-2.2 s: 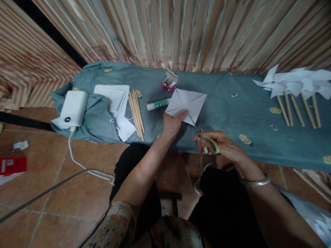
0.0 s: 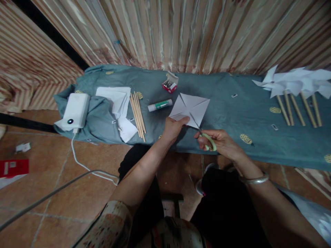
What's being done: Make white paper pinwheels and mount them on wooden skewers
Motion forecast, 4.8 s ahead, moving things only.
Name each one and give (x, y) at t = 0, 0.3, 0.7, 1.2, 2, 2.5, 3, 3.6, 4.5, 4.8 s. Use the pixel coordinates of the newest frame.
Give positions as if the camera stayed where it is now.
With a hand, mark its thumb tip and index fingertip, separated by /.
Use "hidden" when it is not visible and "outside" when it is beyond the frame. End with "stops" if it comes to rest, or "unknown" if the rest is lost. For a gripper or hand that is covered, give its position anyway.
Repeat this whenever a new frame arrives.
white paper square for a pinwheel: (190, 110) (190, 110) (190, 110) (189, 110) (188, 110) (188, 113) (189, 117) (186, 117) stops
green-handled scissors: (203, 135) (203, 135) (203, 135) (203, 135) (203, 138) (222, 132) (221, 126) (219, 126) (223, 126) (223, 126)
green and white glue stick: (161, 105) (161, 105) (161, 105) (161, 105) (161, 105) (161, 105) (161, 105) (162, 106) (188, 113) (201, 104)
white glue stick cap: (151, 108) (151, 108) (151, 108) (151, 108) (151, 108) (151, 108) (151, 108) (153, 109) (174, 118) (165, 109)
left hand: (190, 118)/(187, 117) (190, 118)/(187, 117) (190, 118)/(187, 118) (189, 118)/(187, 117) (189, 117)/(187, 115) (187, 121)/(186, 119) (184, 121)/(184, 115) (156, 112)/(156, 102) (184, 118)/(182, 117) (171, 111)/(169, 109)
right hand: (197, 139)/(196, 140) (197, 139)/(196, 140) (197, 140)/(197, 141) (197, 140)/(197, 141) (195, 146)/(196, 143) (218, 140)/(220, 132) (222, 132)/(226, 125) (222, 128)/(225, 122) (186, 113)/(188, 115) (200, 102)/(199, 107)

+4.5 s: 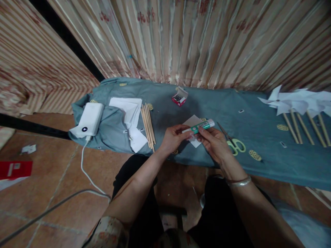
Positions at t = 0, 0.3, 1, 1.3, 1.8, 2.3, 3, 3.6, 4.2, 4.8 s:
green and white glue stick: (200, 127) (213, 119) (211, 120) (210, 120) (209, 122) (204, 124) stops
white glue stick cap: (186, 132) (175, 122) stops
left hand: (195, 132)/(192, 130) (182, 123)/(179, 121) (179, 129)/(186, 117) (196, 145)/(200, 137) stops
right hand: (198, 128)/(199, 129) (211, 118)/(209, 122) (202, 122)/(206, 125) (201, 124)/(204, 126) (200, 126)/(204, 127) (196, 129)/(201, 126) (195, 128)/(199, 126) (195, 130)/(199, 127) (197, 129)/(200, 125) (195, 127)/(198, 124)

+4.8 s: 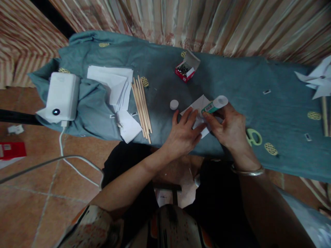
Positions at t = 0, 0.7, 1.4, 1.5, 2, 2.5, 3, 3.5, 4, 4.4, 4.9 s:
green and white glue stick: (214, 106) (212, 109) (241, 107) (238, 108) (228, 110) (217, 112) (216, 113) (210, 116) (173, 99) (170, 100) (170, 100)
white glue stick cap: (174, 105) (174, 105) (177, 105) (177, 105) (179, 104) (194, 109) (197, 112) (192, 116) (161, 102) (159, 106) (159, 106)
left hand: (199, 135)/(205, 126) (198, 135)/(204, 127) (195, 119)/(199, 107) (187, 111)/(190, 99) (180, 107)/(179, 99) (195, 109)/(194, 103) (199, 117)/(197, 106) (201, 125)/(198, 112) (166, 105)/(166, 98) (191, 131)/(195, 121) (197, 131)/(197, 126)
right hand: (203, 113)/(207, 108) (201, 116)/(206, 111) (245, 103)/(242, 107) (244, 103)/(240, 107) (230, 110)/(228, 111) (221, 113)/(222, 111) (219, 114)/(219, 112) (210, 116)/(211, 119) (212, 129)/(208, 123) (211, 136)/(205, 125) (211, 138)/(207, 123)

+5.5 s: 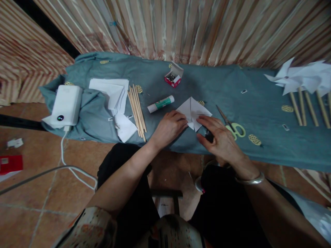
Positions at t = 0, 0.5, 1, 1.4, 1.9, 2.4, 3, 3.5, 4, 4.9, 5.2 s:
white paper square for a pinwheel: (192, 115) (193, 125) (192, 124) (192, 124) (192, 123) (192, 123) (192, 123) (192, 123) stops
left hand: (188, 126)/(187, 124) (192, 138)/(189, 137) (191, 138)/(191, 135) (190, 138)/(193, 135) (191, 137)/(192, 136) (191, 137)/(192, 137) (191, 137)/(192, 137) (190, 137)/(192, 137) (190, 137)/(192, 136) (194, 140)/(191, 133) (194, 139)/(191, 135)
right hand: (197, 134)/(195, 121) (198, 141)/(196, 131) (195, 131)/(192, 133) (195, 131)/(195, 132) (196, 132)/(194, 134) (196, 132)/(193, 133) (196, 132)/(193, 134) (199, 134)/(188, 128) (196, 136)/(184, 127) (209, 130)/(200, 124) (209, 132)/(199, 127)

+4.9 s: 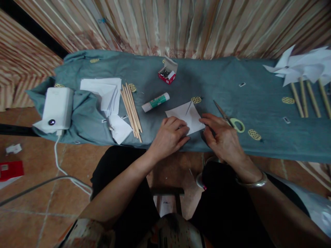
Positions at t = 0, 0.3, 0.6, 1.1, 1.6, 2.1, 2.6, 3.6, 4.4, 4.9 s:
white paper square for a pinwheel: (186, 118) (186, 119) (186, 119) (190, 124) (189, 124) (189, 125) (189, 124) stops
left hand: (191, 138)/(189, 131) (191, 137)/(188, 134) (191, 136)/(188, 134) (188, 140)/(185, 140) (187, 141)/(190, 135) (189, 143)/(193, 139) stops
right hand: (206, 128)/(197, 121) (206, 129)/(196, 125) (205, 132)/(196, 127) (200, 138)/(197, 138) (193, 132)/(192, 133) (192, 131)/(192, 133) (192, 131)/(192, 133) (192, 130)/(192, 132) (194, 132)/(187, 131) (192, 139)/(180, 131)

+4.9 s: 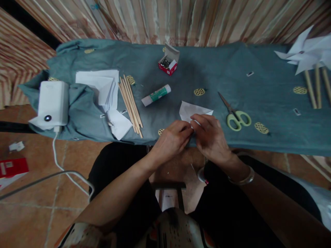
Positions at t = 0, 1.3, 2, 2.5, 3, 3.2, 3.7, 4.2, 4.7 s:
left hand: (192, 135)/(194, 134) (194, 137)/(191, 129) (187, 132)/(185, 132) (186, 133)/(184, 133) (189, 136)/(191, 128) (189, 136)/(191, 133) (189, 135)/(190, 132) stops
right hand: (194, 133)/(182, 125) (208, 122)/(202, 119) (207, 127)/(206, 124) (202, 134)/(196, 126) (194, 125)/(193, 126) stops

